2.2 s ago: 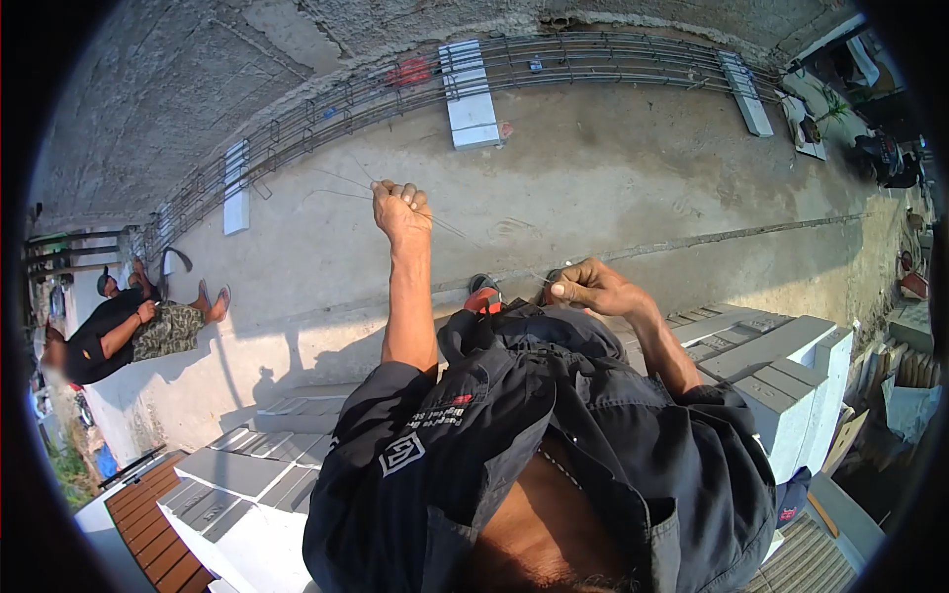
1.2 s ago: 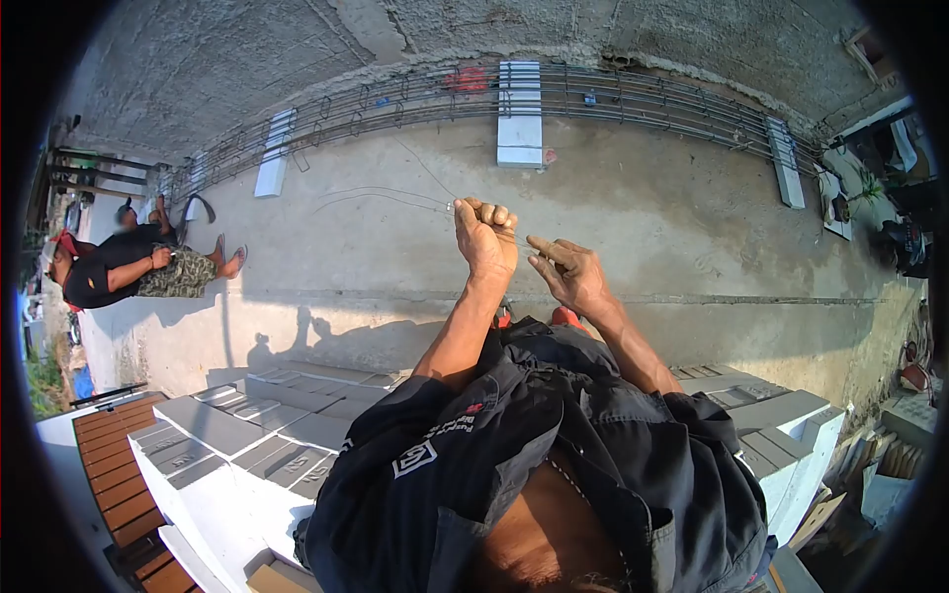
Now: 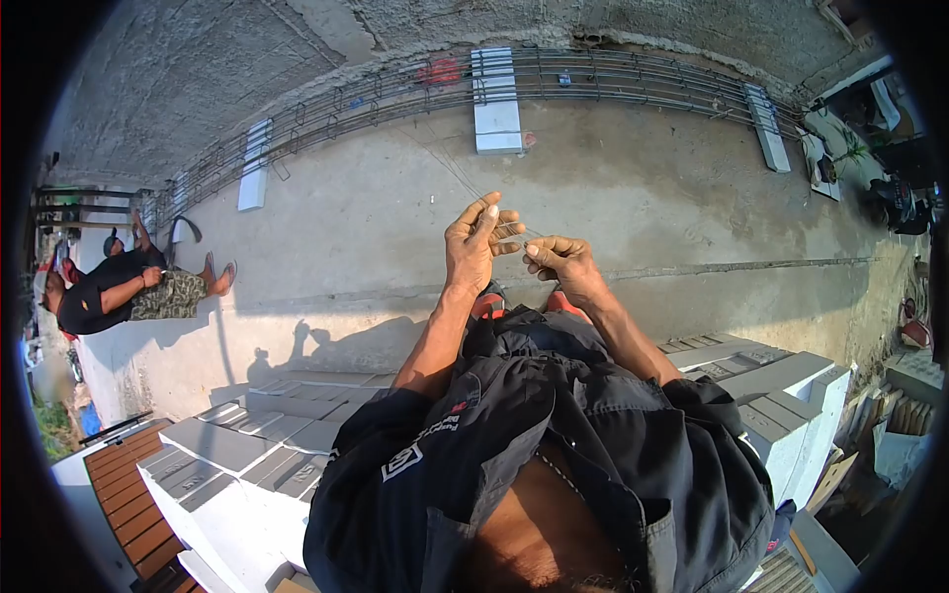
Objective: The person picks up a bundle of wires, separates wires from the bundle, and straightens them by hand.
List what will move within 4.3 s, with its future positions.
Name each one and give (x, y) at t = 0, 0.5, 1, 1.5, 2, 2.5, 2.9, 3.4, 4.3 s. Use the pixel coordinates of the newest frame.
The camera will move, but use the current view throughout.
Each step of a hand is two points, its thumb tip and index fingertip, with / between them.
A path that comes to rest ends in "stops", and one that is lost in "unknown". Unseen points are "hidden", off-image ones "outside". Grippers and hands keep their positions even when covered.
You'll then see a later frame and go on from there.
bundle of thin tie wires: (501, 222) (513, 232) (560, 214) (565, 225) (549, 195) (544, 222) (554, 232) (495, 246) (573, 245)
left hand: (495, 210)/(497, 196) (504, 225)/(510, 216) (504, 189)/(527, 201) (537, 178)/(550, 193) (450, 160)/(441, 182) (414, 209)/(424, 220) (415, 212)/(423, 225) (379, 208)/(400, 216) (537, 201)/(545, 203)
right hand: (532, 248)/(529, 253) (561, 228)/(557, 233) (636, 239)/(633, 238) (578, 252)/(570, 231) (625, 211)/(612, 193) (624, 243)/(608, 225) (627, 256)/(619, 246) (597, 287)/(587, 275) (599, 213)/(587, 212)

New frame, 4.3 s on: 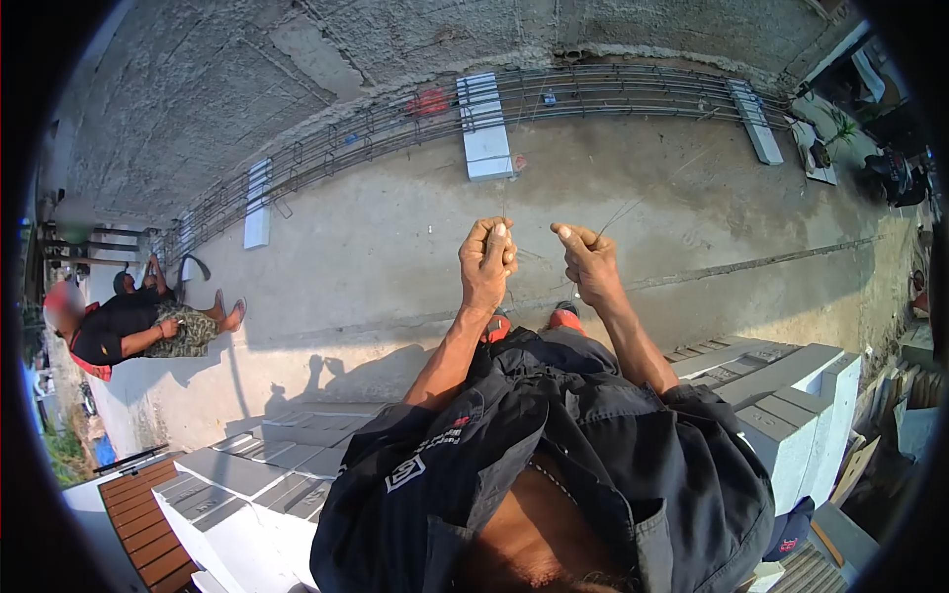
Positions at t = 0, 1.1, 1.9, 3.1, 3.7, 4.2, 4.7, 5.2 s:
bundle of thin tie wires: (541, 264) (555, 195) (544, 194) (490, 229) (534, 224) (546, 260) (508, 234) (613, 216)
left hand: (501, 226)/(510, 227) (446, 214)/(462, 211) (508, 203)/(518, 215) (383, 169)/(394, 178) (401, 199)/(430, 211) (352, 215)/(393, 228) (473, 264)/(490, 267) (489, 302)/(501, 300)
right hand: (564, 230)/(554, 230) (604, 209)/(605, 215) (561, 217)/(560, 206) (549, 281)/(532, 274) (611, 242)/(603, 243) (553, 207)/(541, 216) (521, 192)/(506, 202) (677, 150)/(664, 148)

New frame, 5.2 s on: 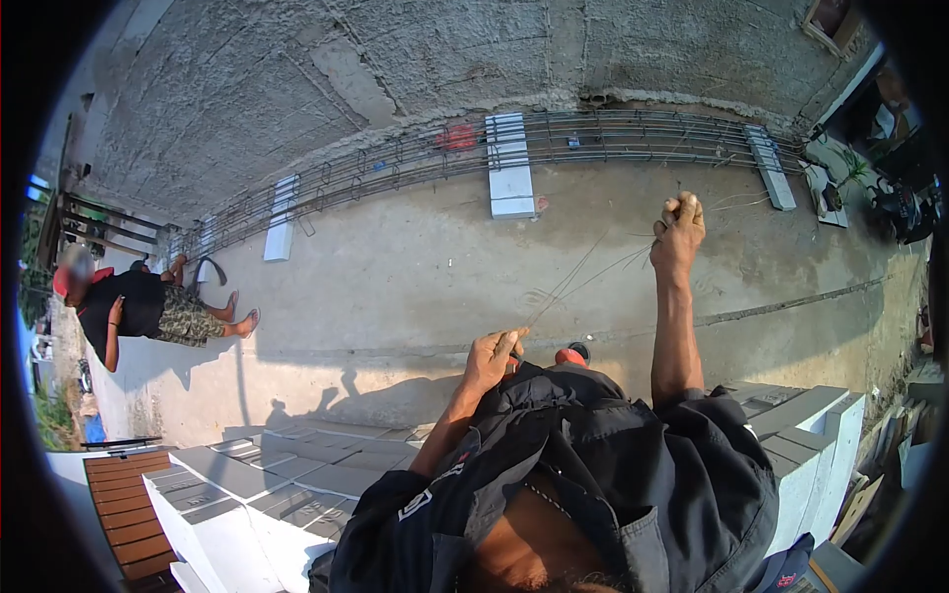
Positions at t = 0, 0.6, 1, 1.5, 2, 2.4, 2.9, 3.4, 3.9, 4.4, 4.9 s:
bundle of thin tie wires: (630, 256) (571, 325) (565, 275) (590, 250) (609, 230) (605, 236) (567, 258) (549, 345) (565, 384) (598, 361) (561, 331)
left hand: (510, 332)/(521, 332) (493, 323)/(509, 318) (522, 335)/(539, 340) (532, 331)/(545, 340) (550, 335)/(557, 352) (576, 344)/(575, 358) (505, 331)/(513, 343) (493, 365)/(501, 360) (474, 404)/(475, 401) (516, 361)/(499, 366) (489, 304)/(453, 312)
right hand: (691, 196)/(680, 195) (613, 252)/(582, 264) (556, 269)/(545, 275) (579, 252)/(573, 259) (610, 228)/(600, 234) (604, 224)/(596, 234) (617, 252)/(626, 268) (571, 361)/(566, 355) (623, 382)/(619, 388) (659, 378)/(646, 369) (623, 353)/(609, 340)

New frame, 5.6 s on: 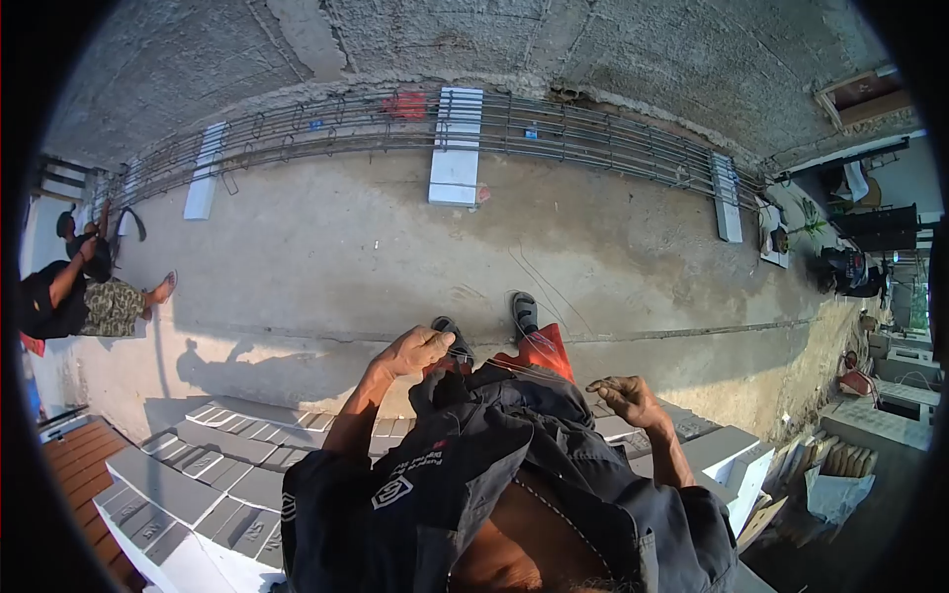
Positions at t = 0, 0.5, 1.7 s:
left hand: (452, 339)/(423, 358) (464, 413)/(464, 420) outside
right hand: (601, 393)/(593, 393) (614, 293)/(611, 294) (629, 331)/(624, 332)

